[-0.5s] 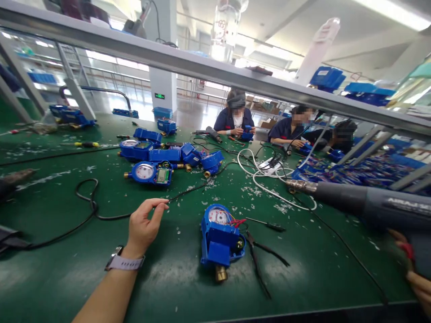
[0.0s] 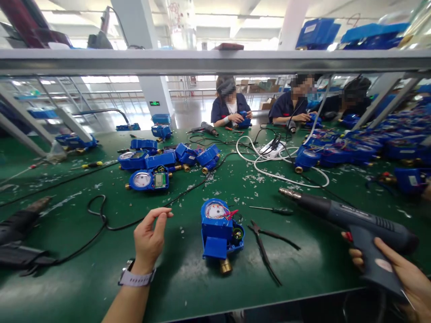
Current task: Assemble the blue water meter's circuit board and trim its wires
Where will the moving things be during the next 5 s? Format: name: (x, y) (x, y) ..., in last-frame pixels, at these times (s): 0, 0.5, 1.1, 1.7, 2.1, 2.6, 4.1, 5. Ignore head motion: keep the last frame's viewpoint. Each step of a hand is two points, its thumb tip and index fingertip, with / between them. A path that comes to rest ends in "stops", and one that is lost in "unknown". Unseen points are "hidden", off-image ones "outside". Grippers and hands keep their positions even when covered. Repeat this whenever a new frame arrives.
black cutting pliers: (266, 242) (266, 242) (266, 242) (266, 242) (266, 242) hidden (259, 234) (255, 253)
left hand: (165, 213)/(170, 211) (193, 228)/(191, 211) (208, 231)/(206, 221) (210, 235)/(211, 227) (214, 236)/(212, 227) (217, 239)/(214, 233) (223, 241)/(218, 236) (212, 235)/(211, 225)

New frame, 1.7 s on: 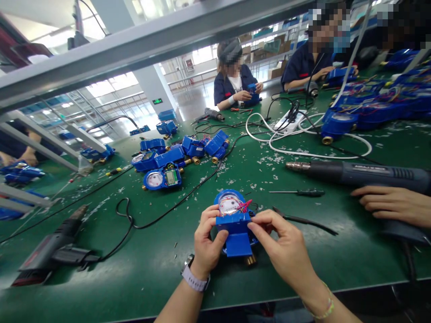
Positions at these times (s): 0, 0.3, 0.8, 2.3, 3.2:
black cutting pliers: (298, 222) (298, 222) hidden (242, 224) (264, 246)
left hand: (227, 230)/(228, 221) (231, 231)/(228, 221) (234, 234)/(230, 227) (242, 236)/(236, 231) (229, 229)/(227, 218)
right hand: (251, 222)/(250, 228) (277, 231)/(280, 215) unknown

